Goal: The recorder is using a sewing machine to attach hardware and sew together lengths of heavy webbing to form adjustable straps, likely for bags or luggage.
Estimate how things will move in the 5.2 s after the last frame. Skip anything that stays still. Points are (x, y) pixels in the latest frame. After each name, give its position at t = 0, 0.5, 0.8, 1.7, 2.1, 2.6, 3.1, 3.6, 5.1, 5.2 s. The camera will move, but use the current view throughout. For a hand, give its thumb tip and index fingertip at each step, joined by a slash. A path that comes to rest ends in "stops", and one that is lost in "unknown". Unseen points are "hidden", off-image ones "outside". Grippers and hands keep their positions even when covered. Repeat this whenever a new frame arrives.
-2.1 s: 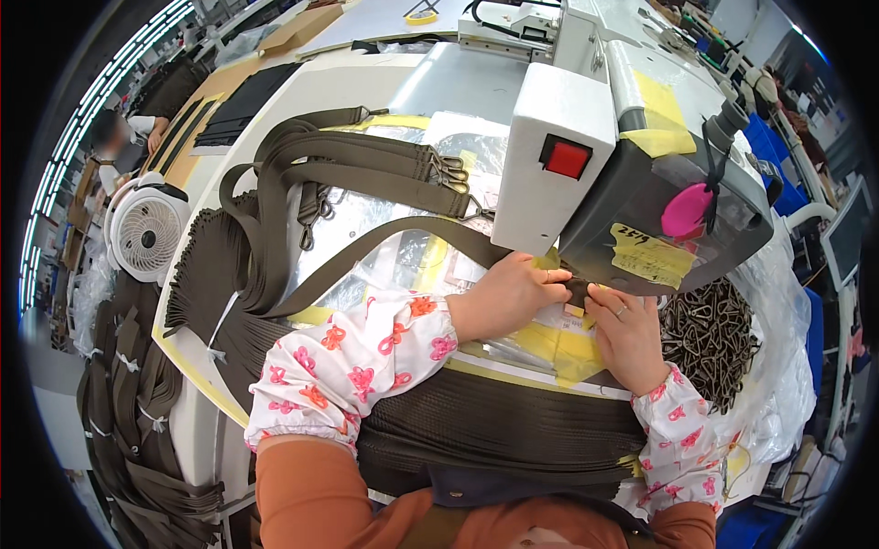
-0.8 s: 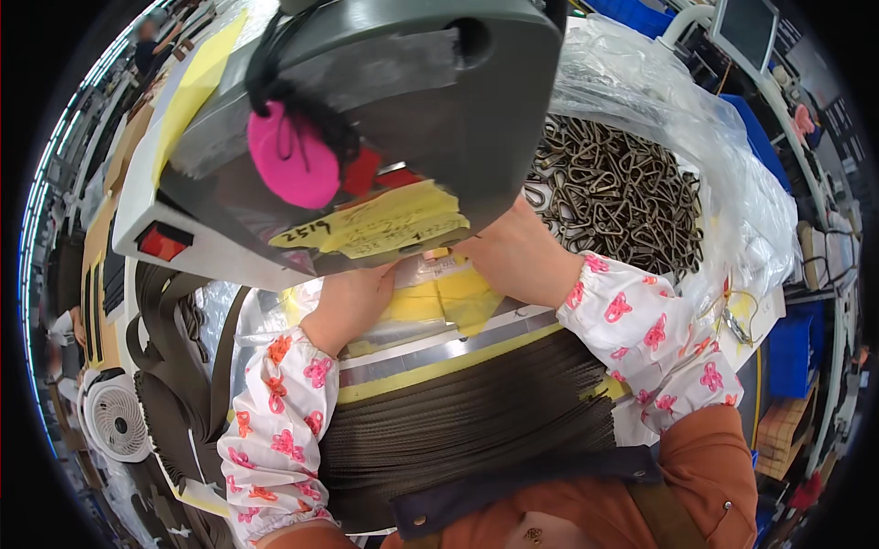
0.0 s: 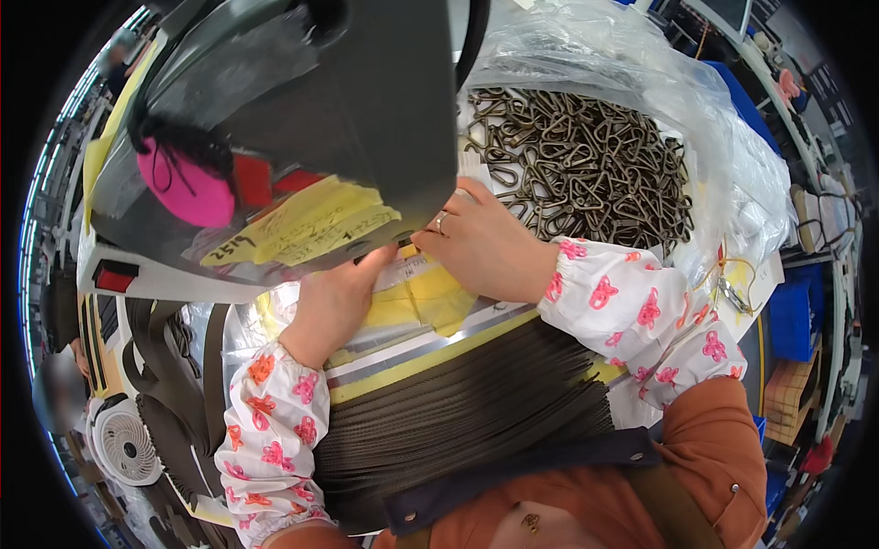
olive webbing strap with hook: (216, 327) (211, 324) (216, 325) (216, 320) (232, 302) (206, 278) (196, 273) stops
olive webbing strap: hidden hidden hidden hidden hidden hidden (416, 371) (360, 333) (282, 336) (283, 342)
left hand: (368, 269)/(382, 248) (391, 289)/(390, 280) (400, 283)/(398, 276) (335, 258)/(341, 238) (227, 308)/(221, 307) (169, 278)/(165, 282) (295, 379)/(292, 366) (322, 337)/(307, 325) (433, 316)/(431, 252) (417, 317)/(409, 254)
right hand: (443, 251)/(430, 240) (448, 269)/(431, 252) (462, 252)/(433, 243) (433, 237)/(418, 229) (438, 249)/(437, 240) (326, 315)/(325, 304) (520, 348)/(522, 324) (439, 327)/(448, 314) (442, 283)/(429, 244) (435, 285)/(427, 254)

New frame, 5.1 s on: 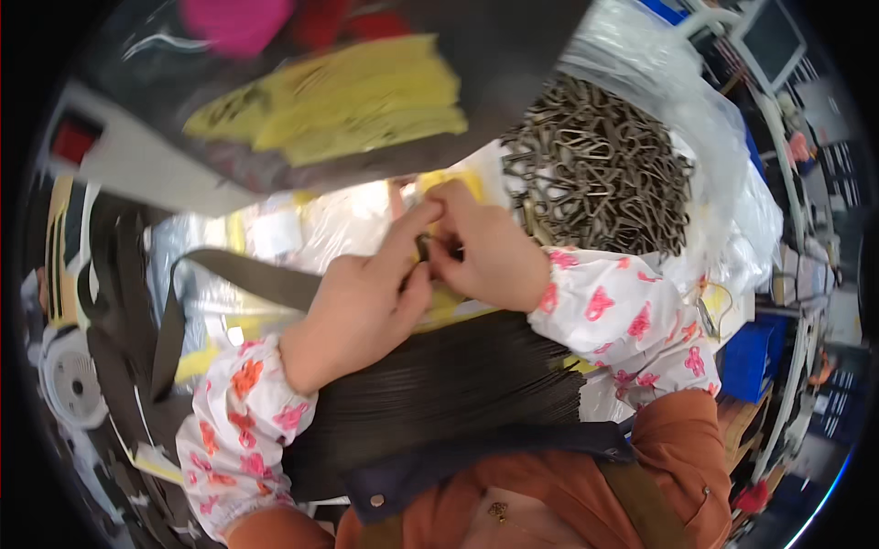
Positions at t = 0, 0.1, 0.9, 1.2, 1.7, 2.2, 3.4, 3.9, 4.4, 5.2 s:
olive webbing strap: (247, 273) (248, 280) (232, 294) (233, 298) (233, 307) (232, 303) (268, 260) (267, 265) (268, 268) (278, 265)
metal snap hook: (437, 247) (427, 240) (437, 269) (436, 270) (433, 270) (432, 273) (529, 235) (527, 246) (527, 248) (529, 253)
left hand: (417, 275)/(430, 205) (400, 273)/(404, 203) (396, 240)/(391, 229) (405, 255)/(405, 224) (413, 245)/(401, 238) (409, 243)/(398, 247) (423, 231)/(433, 198) (426, 235)/(433, 206) (427, 237)/(436, 207) (420, 249)/(427, 214)
right hand: (432, 242)/(427, 197) (423, 242)/(422, 207) (425, 233)/(424, 264) (423, 233)/(419, 264) (426, 231)/(433, 249) (432, 230)/(428, 238) (468, 177)/(456, 209) (468, 187)/(465, 220) (468, 183)/(472, 222) (461, 190)/(450, 227)

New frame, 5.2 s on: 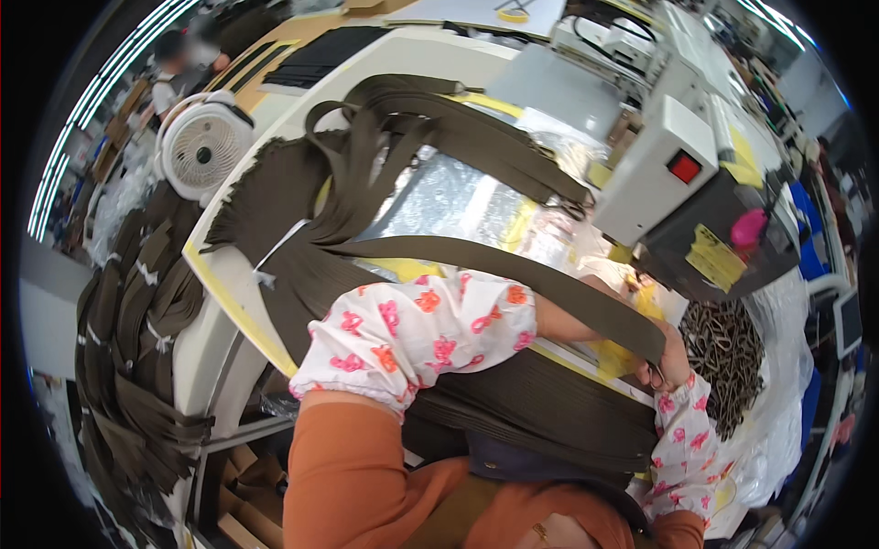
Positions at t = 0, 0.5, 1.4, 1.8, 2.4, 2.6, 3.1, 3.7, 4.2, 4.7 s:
olive webbing strap: (505, 265) (524, 264) (544, 264) (555, 251) (476, 243) (484, 237) (482, 240) (480, 242) stops
metal snap hook: (657, 375) (637, 309) (632, 313) (632, 306) hidden hidden hidden hidden hidden hidden
left hand: (613, 328)/(629, 312) (587, 312)/(604, 299) (595, 316)/(613, 304) (603, 316)/(615, 305) (621, 312)/(621, 303) stops
right hand: (648, 313)/(622, 331) (617, 314)/(633, 289) (619, 315)/(631, 286) (631, 315)/(636, 303) (640, 321)/(644, 312) stops

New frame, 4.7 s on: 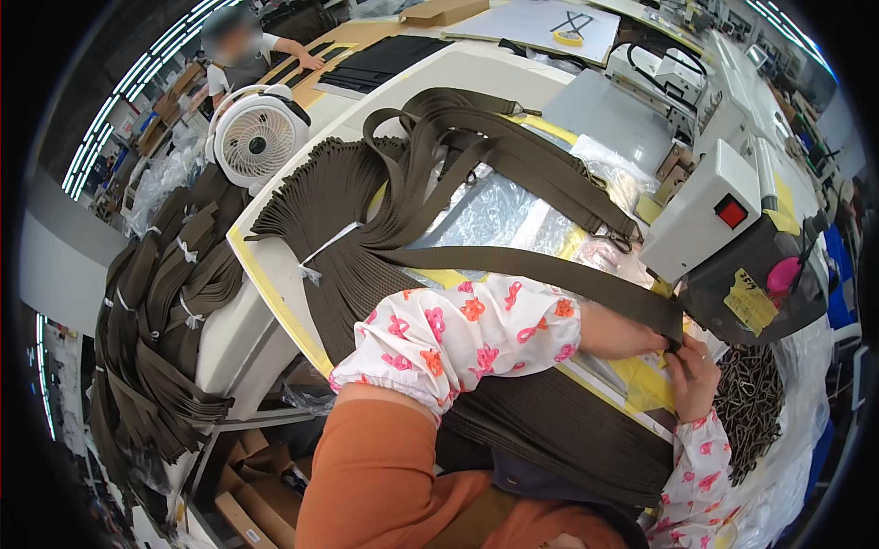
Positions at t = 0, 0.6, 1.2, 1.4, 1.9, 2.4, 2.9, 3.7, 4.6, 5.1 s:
olive webbing strap: (529, 265) (571, 272) (560, 225) (566, 230) (577, 238) (573, 227) (549, 220) (558, 220) (553, 217) (540, 216)
left hand: (659, 351)/(663, 339) (627, 356)/(644, 347) (625, 336)/(648, 330) (610, 351)/(638, 346) (625, 351)/(642, 340) (636, 334)/(656, 332) (632, 334)/(651, 334) (629, 331)/(647, 331) (631, 315)/(645, 317) (624, 297)/(635, 297)
right hand: (674, 359)/(679, 349) (661, 357)/(665, 342) (653, 364)/(658, 343) (655, 365)/(660, 344) (657, 359)/(664, 340) (659, 359)/(662, 340) (658, 363)/(661, 344) (657, 364)/(661, 345) (662, 357)/(663, 335) (672, 348)/(671, 325)

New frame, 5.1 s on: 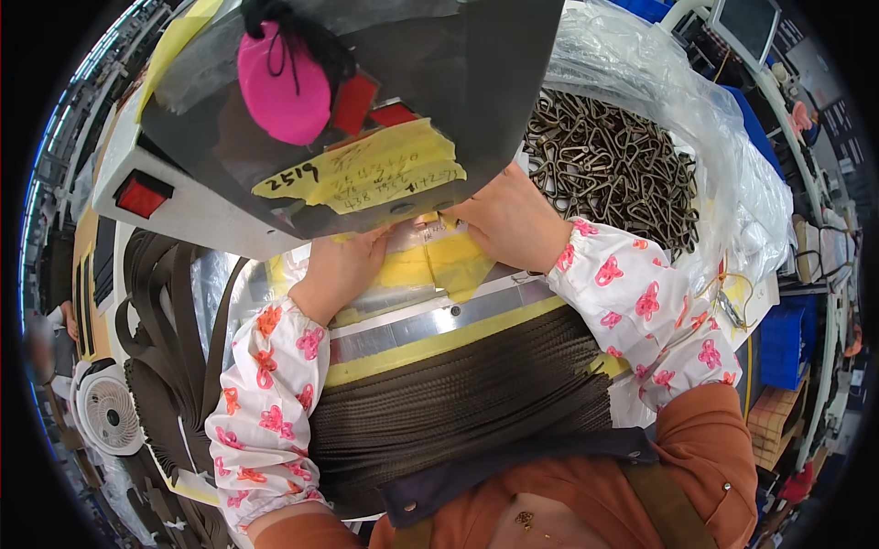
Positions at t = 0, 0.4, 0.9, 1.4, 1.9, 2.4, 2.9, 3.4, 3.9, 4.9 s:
olive webbing strap: (231, 281) (232, 280) (232, 274) (212, 284) (236, 274) (235, 281) (268, 269) (203, 255) hidden hidden
metal snap hook: hidden hidden hidden hidden (444, 193) (450, 202) (450, 219) (313, 258) hidden hidden
left hand: (380, 228)/(392, 214) (386, 238)/(401, 217) (402, 266)/(407, 254) (389, 248)/(403, 230) (413, 228)/(429, 209) (408, 255)/(420, 234) (280, 258)/(271, 256) (177, 254)/(165, 238) (189, 253)/(189, 238) (326, 319)/(321, 294)
right hand: (471, 220)/(445, 204) (469, 226)/(443, 210) (462, 251)/(447, 239) (460, 233)/(438, 220) (488, 209)/(454, 193) (480, 223)/(457, 207) (454, 242)/(449, 228) (372, 301)/(340, 285) (470, 381)/(466, 345) (461, 327)/(463, 311)

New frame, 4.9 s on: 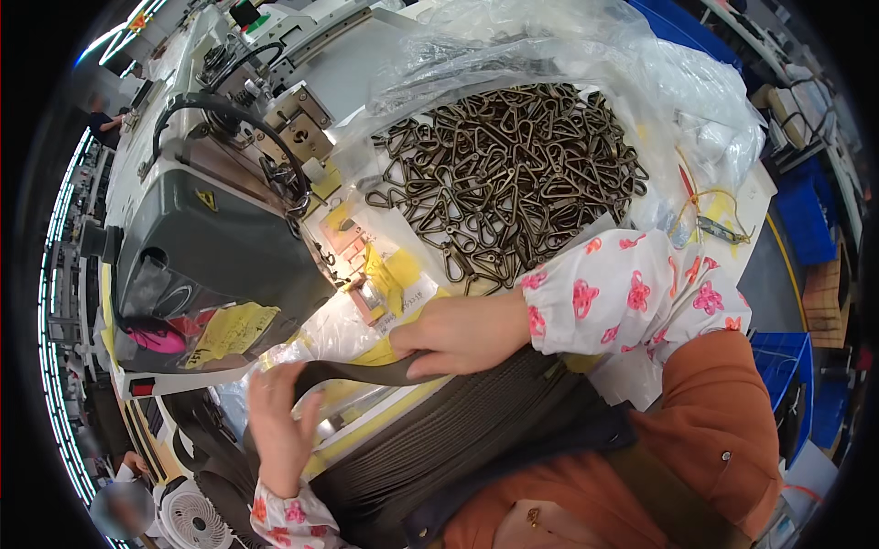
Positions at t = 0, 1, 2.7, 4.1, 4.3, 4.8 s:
olive webbing strap: (343, 372) (277, 404) (291, 419) (297, 422) (333, 391) (294, 383)
metal snap hook: hidden (419, 278) (454, 318) (399, 347) (430, 318) (421, 315)
left hand: (318, 398)/(304, 381) (356, 354)/(356, 353) (400, 334)/(380, 300) (370, 332)/(373, 333) (445, 406)/(449, 381) (359, 328)/(352, 307)
right hand: (415, 374)/(415, 357) (410, 275)/(420, 259) (406, 285)/(413, 315) (380, 324)/(394, 321) (369, 269)/(367, 302) (371, 286)/(379, 299)

